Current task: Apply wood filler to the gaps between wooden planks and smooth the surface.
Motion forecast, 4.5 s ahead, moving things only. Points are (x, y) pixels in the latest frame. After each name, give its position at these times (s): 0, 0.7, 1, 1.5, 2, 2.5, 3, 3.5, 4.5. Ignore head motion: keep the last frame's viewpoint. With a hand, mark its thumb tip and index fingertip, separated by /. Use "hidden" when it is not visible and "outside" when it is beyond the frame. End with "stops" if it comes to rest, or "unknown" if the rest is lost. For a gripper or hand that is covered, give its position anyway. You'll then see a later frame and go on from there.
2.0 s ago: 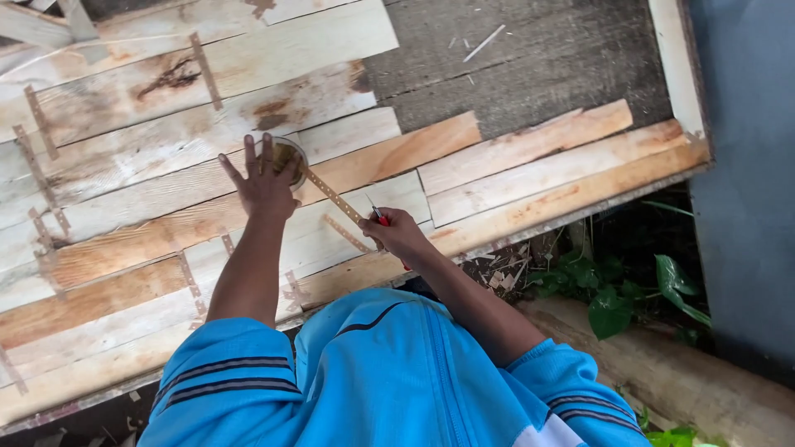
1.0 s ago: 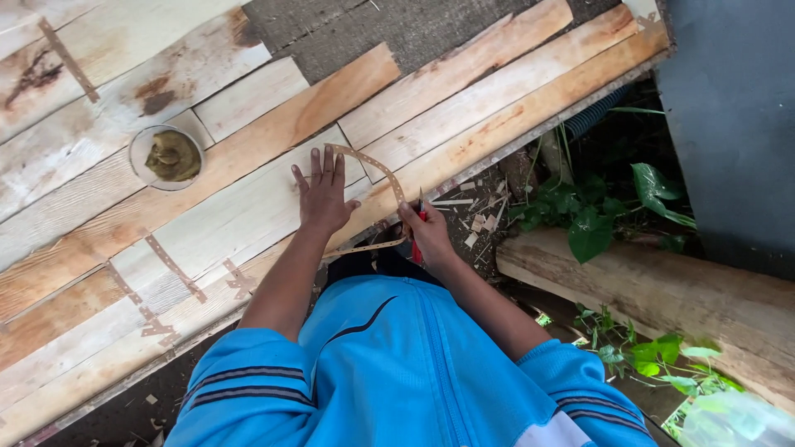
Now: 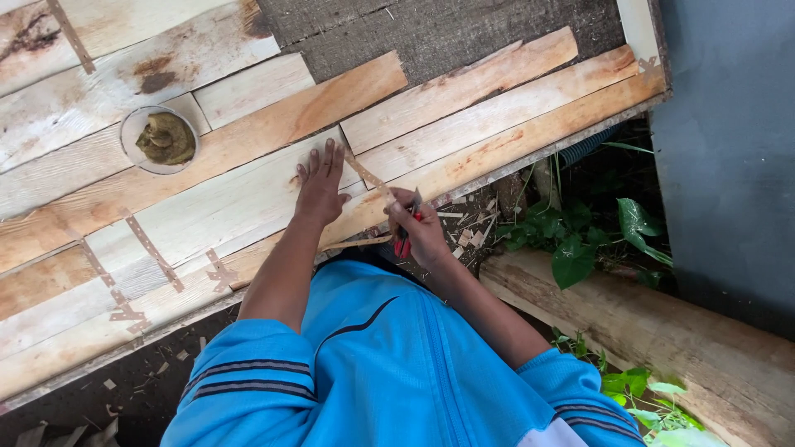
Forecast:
perforated brown paper tape strip: (376, 184) (403, 113) (400, 125) (397, 125) (389, 127) (357, 150) (365, 179) (364, 183) (368, 187)
red utility knife: (411, 223) (415, 162) (413, 168) (411, 166) (406, 164) (396, 212) (402, 230) stops
left hand: (348, 198)/(341, 148) (347, 199)/(355, 136) (344, 198)/(354, 134) (344, 196)/(354, 132) (349, 123)/(354, 128) (335, 88)/(323, 79) (339, 114)/(335, 112) (333, 112)/(329, 112) (339, 124)/(332, 124)
right hand: (392, 205)/(389, 206) (411, 136)/(409, 144) (405, 142)/(405, 152) (402, 141)/(401, 150) (393, 142)/(396, 152) (376, 194)/(373, 197) (381, 223)/(383, 232) (380, 220)/(379, 228) (382, 225)/(381, 234)

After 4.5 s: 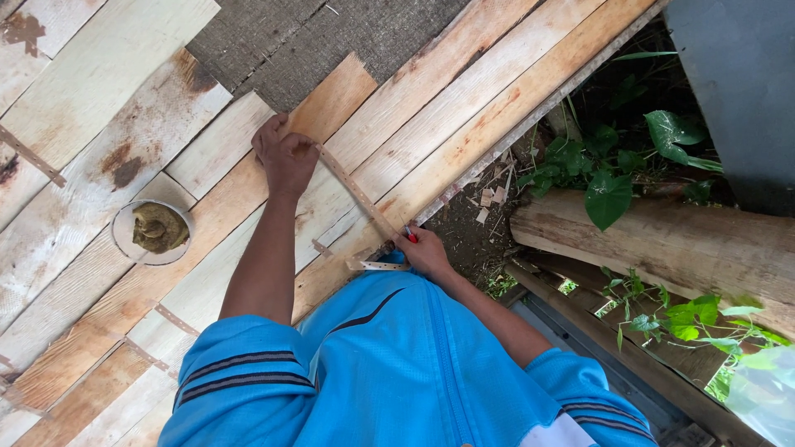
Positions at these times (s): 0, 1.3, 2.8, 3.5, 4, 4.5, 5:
perforated brown paper tape strip: (366, 204) (365, 201) (368, 206) (379, 215) (377, 215) (381, 220) (384, 223)
left hand: (317, 147)/(309, 149) (318, 145)/(308, 148) (339, 163)/(327, 136) (384, 206)/(327, 141) (380, 206)/(331, 147) (384, 214)/(336, 148) (386, 217)/(336, 148)

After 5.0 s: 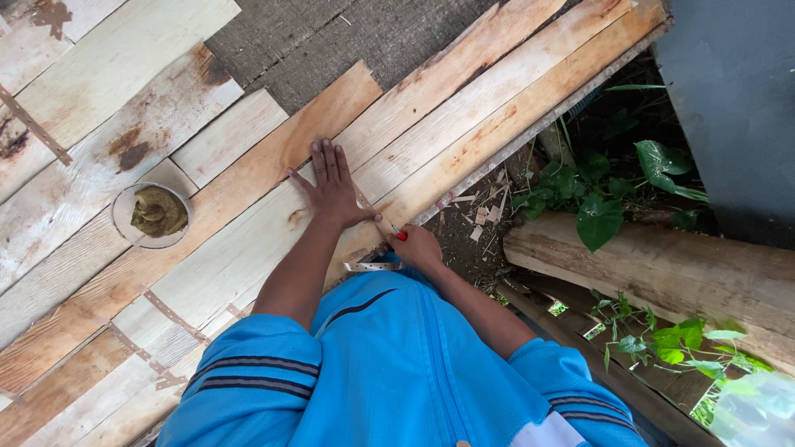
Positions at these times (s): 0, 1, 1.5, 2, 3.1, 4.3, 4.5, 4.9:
perforated brown paper tape strip: (379, 223) (365, 203) (355, 191) (353, 188) (355, 188) stops
red utility knife: (401, 235) (388, 196) stops
left hand: (381, 217)/(338, 147) (362, 190)/(338, 147) (342, 176)/(319, 140) (343, 167)/(310, 129) (346, 187)/(311, 135) (342, 222)/(325, 165) (346, 225)/(338, 169) (343, 224)/(340, 169)
right hand: (386, 236)/(397, 243) (372, 207)/(388, 198) (370, 207)/(388, 197) (373, 201)/(389, 194) (369, 202)/(389, 193) stops

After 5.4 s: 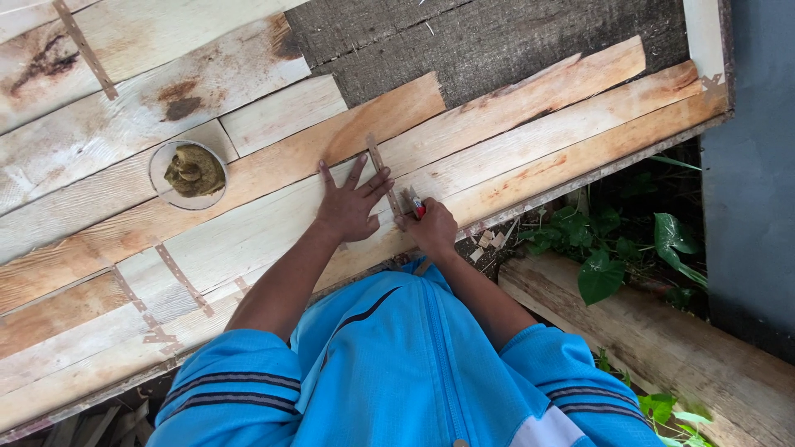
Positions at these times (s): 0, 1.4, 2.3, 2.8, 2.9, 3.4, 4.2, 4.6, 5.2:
perforated brown paper tape strip: (393, 201) (405, 217) (425, 263) (425, 265) (424, 264) (424, 265) (406, 218) (416, 233) (424, 240)
red utility knife: (419, 209) (422, 213) (428, 214) (429, 214) (429, 212) (430, 215) (430, 213) (437, 230) (448, 228)
left hand: (373, 218)/(390, 183) (428, 174)/(400, 121) (425, 178)/(397, 125) (430, 187)/(400, 133) (432, 188)/(404, 136) (432, 193)/(406, 145) (411, 150)/(393, 107) (424, 202)/(416, 186) (430, 213)/(433, 211)
right hand: (401, 220)/(419, 211) (398, 218)/(420, 215) (408, 223)/(426, 213) (414, 224)/(426, 219) (413, 221)/(425, 215) (417, 222)/(426, 219) (411, 225)/(427, 211) (422, 216)/(420, 210) (423, 220)/(426, 209)

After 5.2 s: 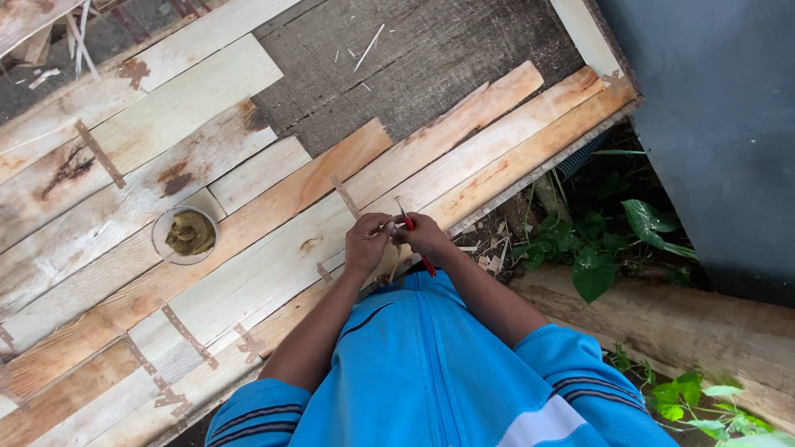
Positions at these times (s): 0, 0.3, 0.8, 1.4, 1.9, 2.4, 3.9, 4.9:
perforated brown paper tape strip: (394, 248) (426, 237) (522, 150) (533, 138) (535, 145) (533, 151) (352, 194) (225, 241)
red utility knife: (414, 235) (433, 218) (547, 129) (546, 92) (542, 91) (535, 102) (384, 186) (252, 232)
left hand: (391, 222)/(394, 220) (414, 207)/(415, 200) (446, 148)/(428, 120) (445, 156)/(430, 127) (448, 154)/(429, 129) (448, 153)/(429, 129) (322, 185)/(323, 186) (223, 250)/(194, 231)
right hand: (389, 232)/(392, 223) (414, 217)/(418, 213) (533, 113)/(535, 112) (529, 89)/(534, 89) (528, 92)/(532, 84) (530, 104)/(532, 83) (362, 195)/(367, 197) (225, 238)/(238, 239)

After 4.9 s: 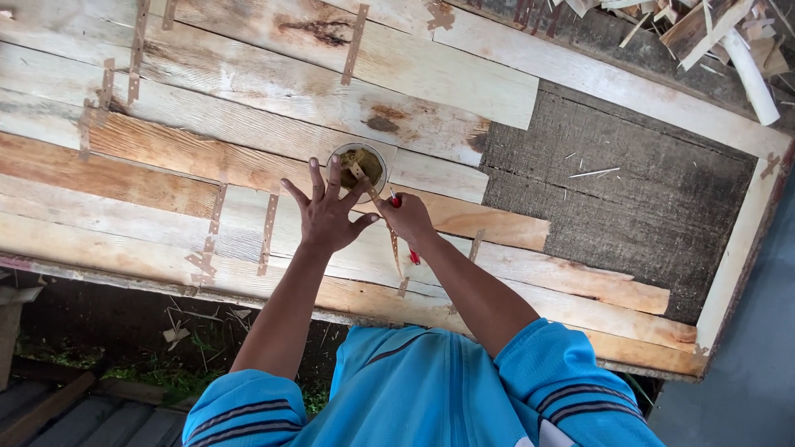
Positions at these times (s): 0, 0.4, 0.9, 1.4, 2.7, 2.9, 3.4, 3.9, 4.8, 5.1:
perforated brown paper tape strip: (380, 207) (396, 213) (543, 279) (618, 331) (630, 342) (642, 357) (640, 353) (642, 351) (619, 301) (623, 302)
red utility knife: (402, 220) (424, 232) (542, 314) (615, 363) (641, 354) (653, 382) (641, 378) (645, 375) (626, 316) (631, 318)
left hand: (375, 215)/(370, 179) (376, 217)/(368, 184) (455, 251)/(452, 203) (582, 327)/(595, 292) (613, 346)/(631, 317) (610, 348)/(631, 318) (605, 359)/(628, 327) (618, 339)/(627, 305) (536, 315)/(545, 281) (522, 311)/(532, 283)
right hand: (380, 204)/(386, 212) (400, 217)/(406, 225) (542, 285)/(539, 288) (618, 339)/(613, 340) (631, 353)/(625, 351) (651, 363)/(644, 365) (642, 355)/(638, 359) (643, 353)/(638, 357) (613, 309)/(619, 318) (616, 313)/(621, 319)

